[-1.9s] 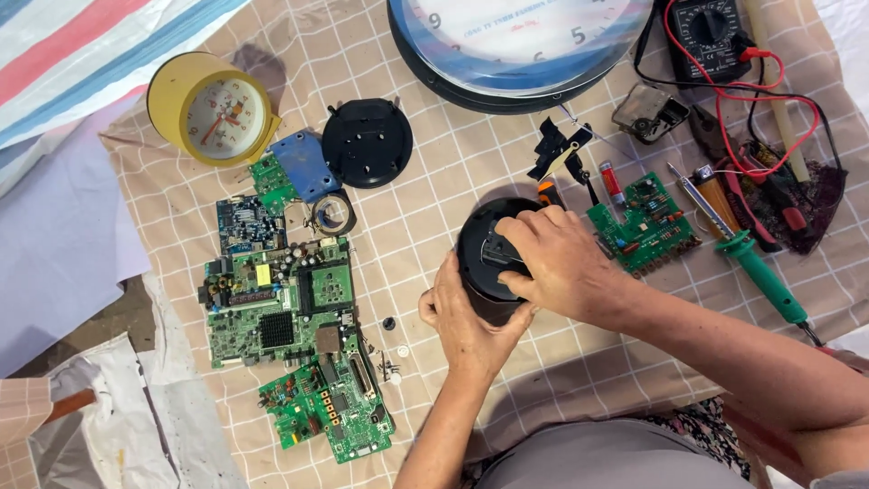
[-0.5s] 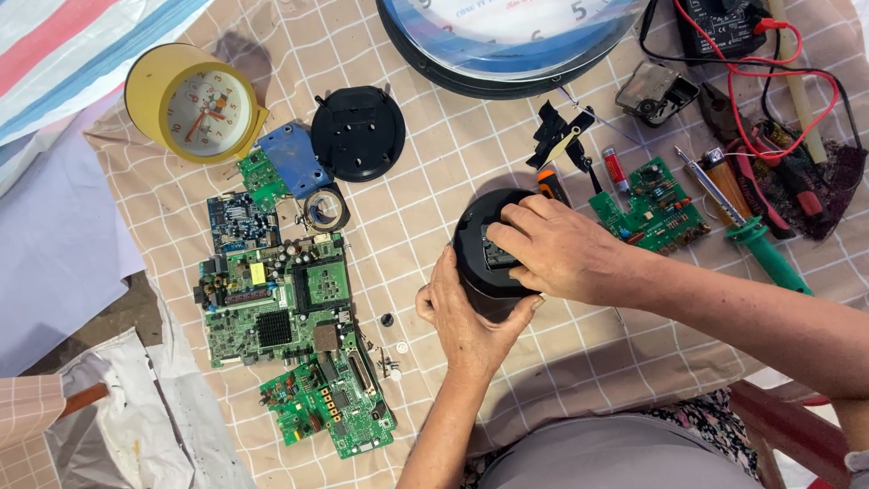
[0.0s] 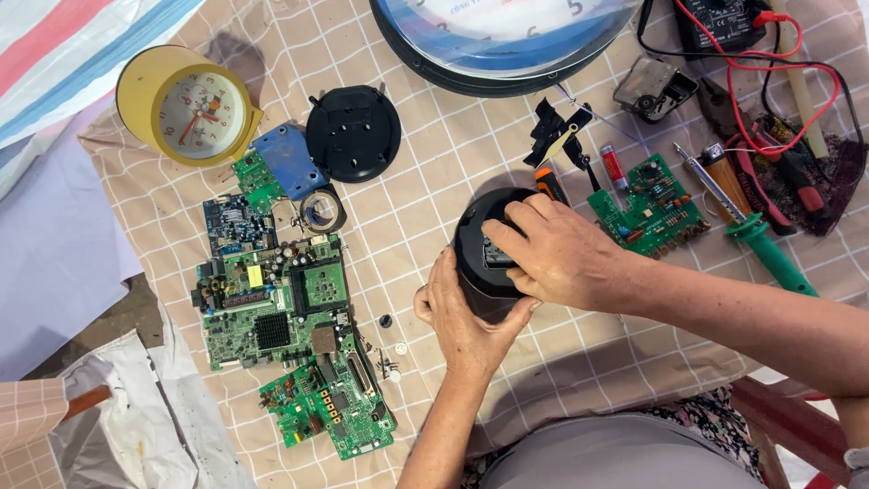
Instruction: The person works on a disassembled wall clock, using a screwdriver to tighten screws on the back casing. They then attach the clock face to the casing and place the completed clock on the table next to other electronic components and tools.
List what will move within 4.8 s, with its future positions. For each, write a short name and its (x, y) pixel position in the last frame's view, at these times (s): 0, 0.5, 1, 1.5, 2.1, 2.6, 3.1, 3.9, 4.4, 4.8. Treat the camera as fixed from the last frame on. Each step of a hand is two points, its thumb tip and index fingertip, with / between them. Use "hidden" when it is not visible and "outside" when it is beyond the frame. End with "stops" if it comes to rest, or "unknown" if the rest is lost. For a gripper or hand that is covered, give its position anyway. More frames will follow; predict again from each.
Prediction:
small round black clock: (501, 247) (500, 245) (513, 243) (522, 255) (492, 236) (492, 231) (498, 228) (495, 224) stops
left hand: (532, 298)/(450, 250) (531, 296)/(449, 250) (500, 284)/(448, 250) (486, 277)/(451, 246) (464, 244)/(462, 235) (456, 237)/(444, 213) (473, 251)/(446, 212) (465, 246)/(438, 210) (469, 247)/(435, 209) (467, 252)/(431, 209)
right hand: (513, 265)/(484, 219) (510, 267)/(483, 221) (542, 225)/(547, 196) (562, 226)/(558, 205) (538, 204)/(534, 161) (528, 207)/(525, 161) (531, 203)/(530, 161) (530, 219)/(525, 158) (532, 216)/(536, 157) (530, 228)/(530, 159)

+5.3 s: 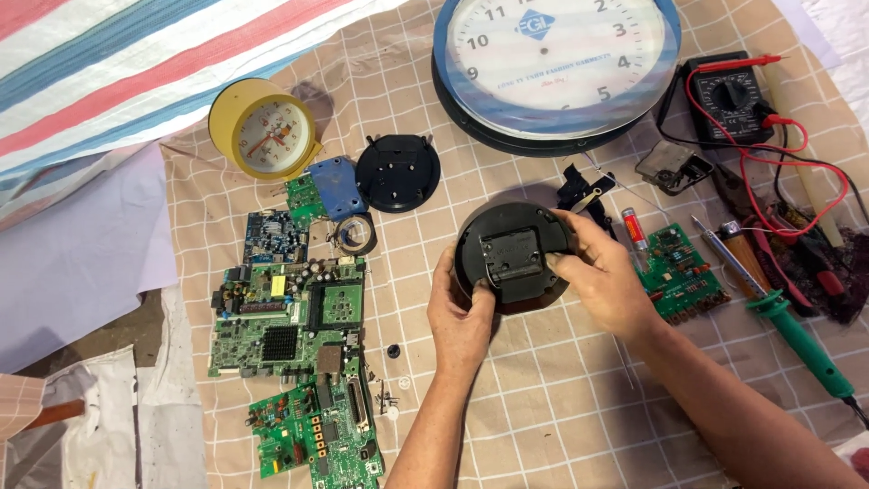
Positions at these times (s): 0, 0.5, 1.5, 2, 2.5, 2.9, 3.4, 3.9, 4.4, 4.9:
round black clock back cover: (398, 173) (398, 173) (398, 173) (398, 173) (398, 173) (400, 158) (553, 252) (525, 255) (533, 253) (506, 263)
left hand: (482, 283)/(451, 240) (458, 265)/(450, 241) (360, 243)/(373, 245) outside (422, 187)/(404, 170) (416, 184)/(410, 175) (490, 258)/(502, 253) (469, 259)/(482, 254) (426, 251)/(432, 241) (446, 251)/(454, 244)
right hand: (549, 258)/(549, 206) (546, 268)/(544, 217) (477, 442)/(457, 436) unknown

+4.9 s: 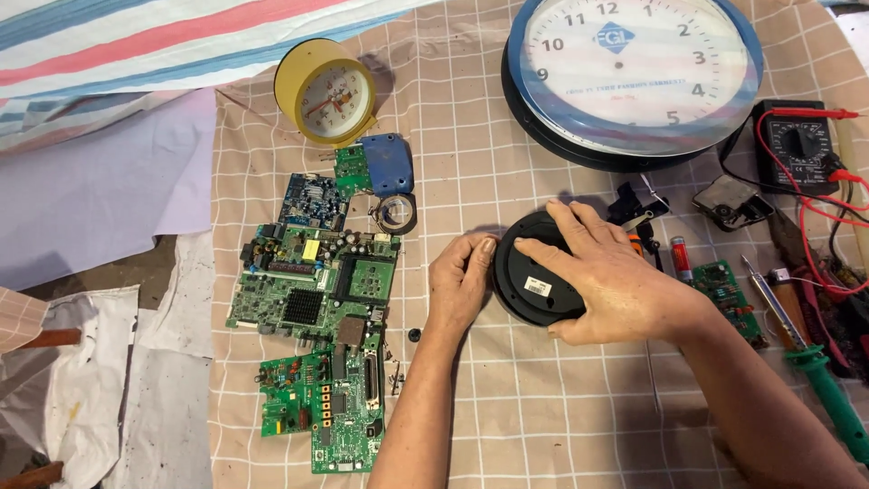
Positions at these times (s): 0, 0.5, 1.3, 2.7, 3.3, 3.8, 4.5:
small round black clock: (538, 276) (538, 276) (538, 276) (515, 276) (525, 282) (528, 284) (532, 279)
round black clock back cover: (550, 266) (548, 271) (542, 271) (532, 268) (533, 274) stops
left hand: (490, 244)/(499, 238) (499, 248)/(501, 241) (486, 241)/(490, 236) (445, 246)/(514, 231) (449, 248)/(524, 235) (452, 248)/(532, 245) (454, 249)/(530, 237)
right hand: (557, 332)/(518, 250) (557, 332)/(510, 266) (555, 339)/(521, 249) (517, 350)/(523, 238) (579, 335)/(559, 295) (583, 336)/(566, 315) (587, 331)/(565, 251)

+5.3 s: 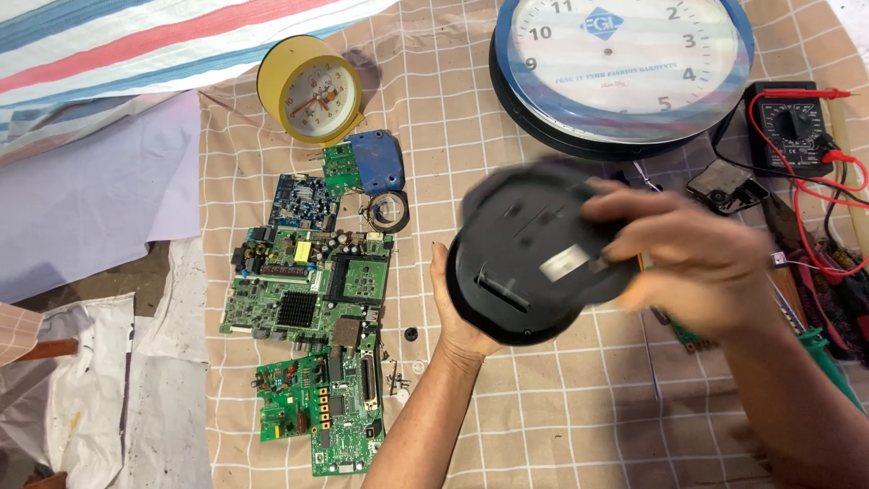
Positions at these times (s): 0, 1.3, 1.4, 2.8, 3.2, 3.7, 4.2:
small round black clock: (516, 278) (522, 267) (516, 259) (539, 226) (527, 243) (525, 234) (519, 230)
round black clock back cover: (549, 238) (544, 182) stops
left hand: (437, 248)/(507, 231) (434, 243)/(505, 225) (430, 242)/(499, 220) (497, 255)/(468, 212) (469, 262)/(485, 240) (468, 249)/(484, 217) (475, 255)/(474, 208)
right hand: (611, 299)/(616, 250) (597, 209)/(603, 158) (585, 230)/(594, 166) (580, 238)/(578, 186) (567, 232)/(566, 227) (558, 231)/(571, 222) (593, 214)/(565, 175)

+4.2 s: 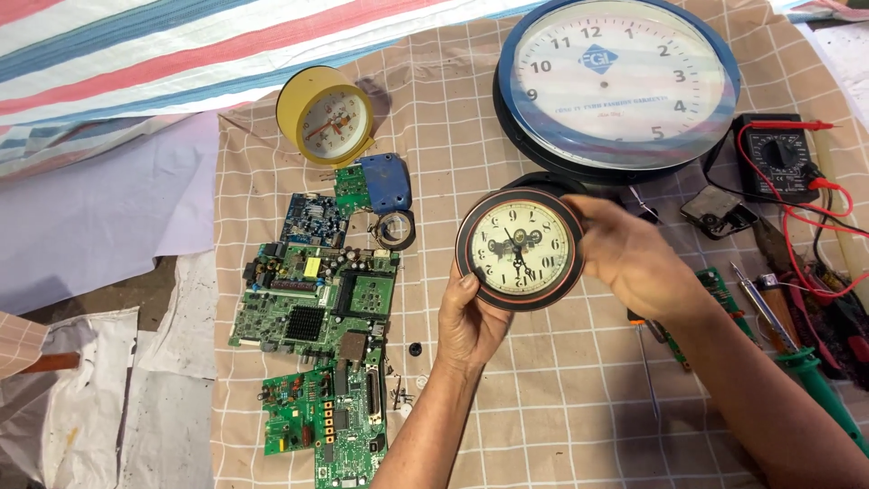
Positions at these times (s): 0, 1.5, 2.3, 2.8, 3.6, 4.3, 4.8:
small round black clock: (520, 250) (550, 280) (534, 305) stops
round black clock back cover: (542, 197) (542, 197) (541, 213) (559, 215) (556, 307) (530, 307) (531, 291)
left hand: (478, 274)/(477, 229) (475, 252)/(485, 227) (500, 282)/(495, 269) (496, 278)/(492, 274) (485, 273)/(490, 274) (488, 275)/(490, 280) (494, 268)/(485, 247)
right hand: (590, 237)/(563, 200) (561, 269)/(553, 224) (577, 256)/(565, 232) (607, 251)/(618, 235) (577, 341)/(576, 340) (572, 358)/(570, 342) (539, 353)/(549, 329)

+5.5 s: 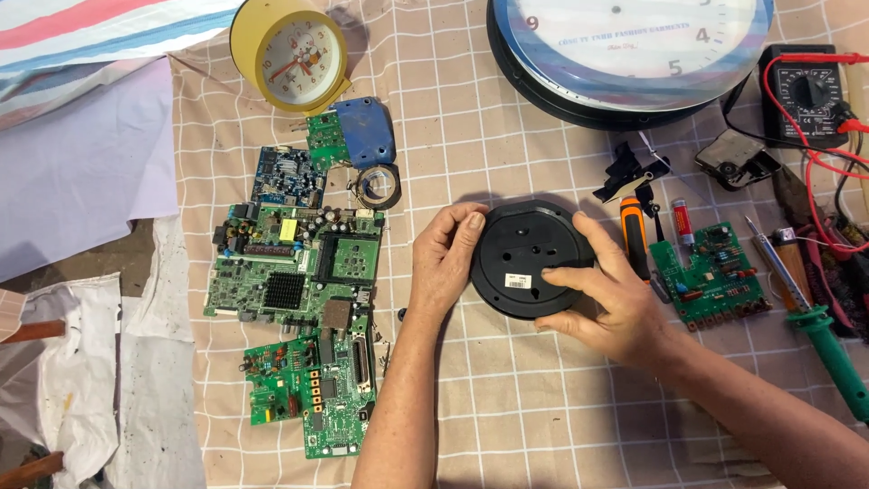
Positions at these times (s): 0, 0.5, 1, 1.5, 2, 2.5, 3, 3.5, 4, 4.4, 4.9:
small round black clock: (530, 264) (553, 244) (547, 253) (543, 269) (537, 280) (532, 275) (533, 271) (528, 271) (541, 270) stops
round black clock back cover: (531, 255) (547, 236) (547, 235) (548, 249) (540, 261) (529, 257) (538, 259) (534, 265) (538, 269) (539, 275) (539, 279)
left hand: (479, 211)/(485, 208) (469, 210)/(482, 217) (496, 222)/(497, 212) (491, 226)/(493, 213) (481, 220)/(490, 218) (478, 236)/(464, 259) (497, 276)/(459, 285) (485, 239)/(480, 224) (503, 228)/(497, 216) (502, 231)/(495, 223) (500, 230)/(495, 226)
right hand: (540, 313)/(546, 273) (554, 294)/(574, 265) (560, 295)/(581, 260) (573, 313)/(587, 273) (572, 327)/(584, 286) (579, 303)/(576, 267) (609, 287)/(595, 254) (603, 270)/(581, 239) (592, 251)/(582, 223) (588, 257)/(585, 230) (594, 252)/(588, 232)

